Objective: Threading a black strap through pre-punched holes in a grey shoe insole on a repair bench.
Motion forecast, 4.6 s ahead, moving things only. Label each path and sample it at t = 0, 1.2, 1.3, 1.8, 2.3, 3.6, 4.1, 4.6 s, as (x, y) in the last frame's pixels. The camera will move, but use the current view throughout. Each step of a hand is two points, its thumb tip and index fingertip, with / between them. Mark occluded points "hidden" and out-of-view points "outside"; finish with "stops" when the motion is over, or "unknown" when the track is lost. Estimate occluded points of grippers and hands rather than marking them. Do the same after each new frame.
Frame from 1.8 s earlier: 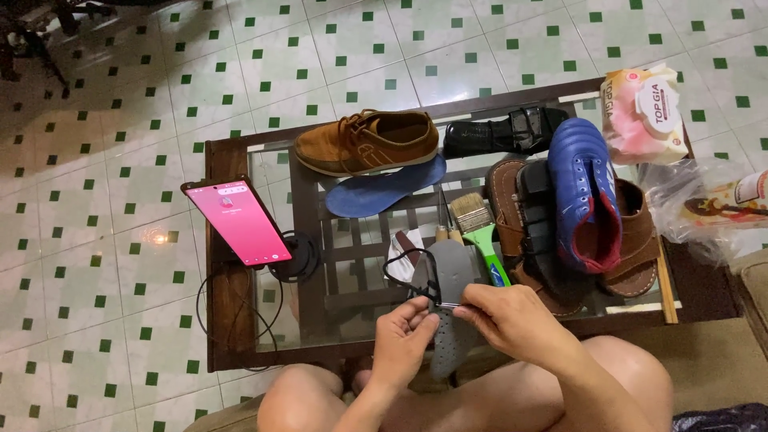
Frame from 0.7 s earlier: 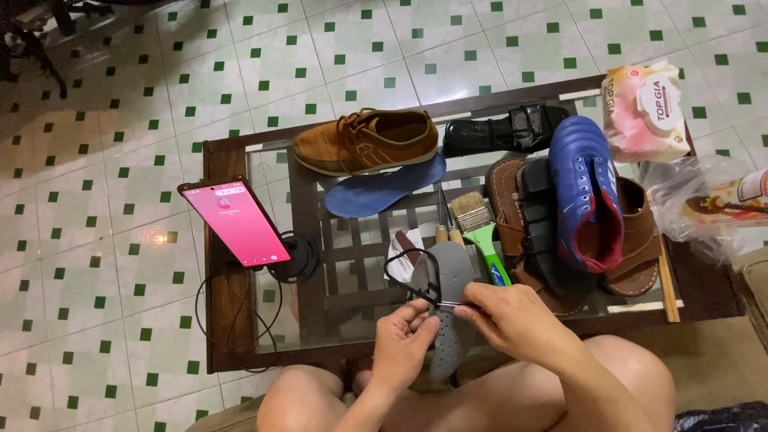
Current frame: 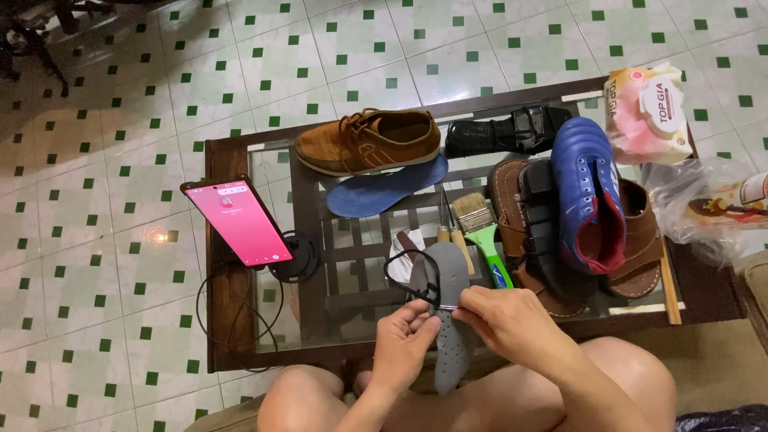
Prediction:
black lace strap: (418, 278) (418, 278) (418, 278) (428, 278) (432, 279) (442, 278) stops

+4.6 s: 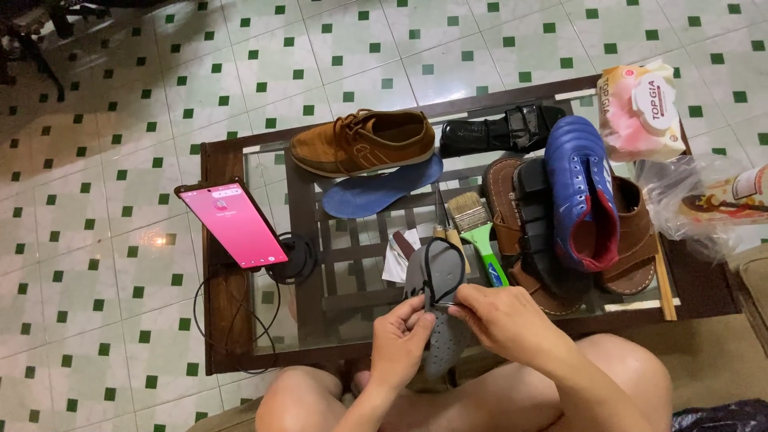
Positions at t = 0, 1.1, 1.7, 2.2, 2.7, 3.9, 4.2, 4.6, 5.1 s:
black lace strap: (438, 276) (439, 276) (442, 278) (451, 291) (451, 289) (448, 283) stops

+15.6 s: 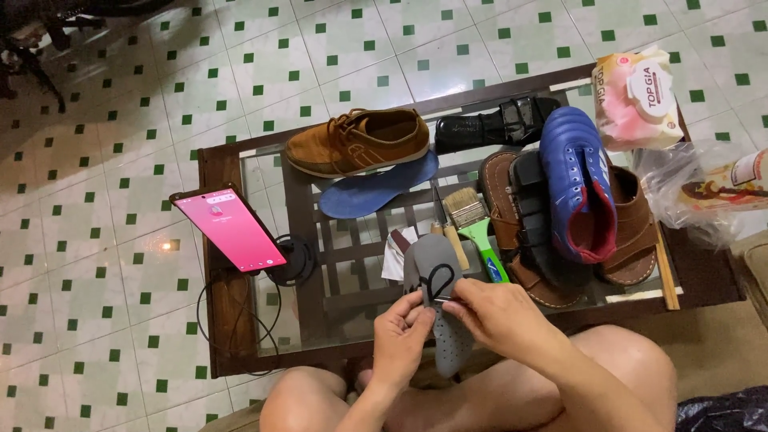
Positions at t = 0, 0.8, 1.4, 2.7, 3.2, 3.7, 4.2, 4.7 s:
right hand: (448, 307)/(466, 304) (447, 307)/(465, 306) (448, 305)/(469, 307) (468, 305)/(463, 296) (456, 308)/(468, 303) stops

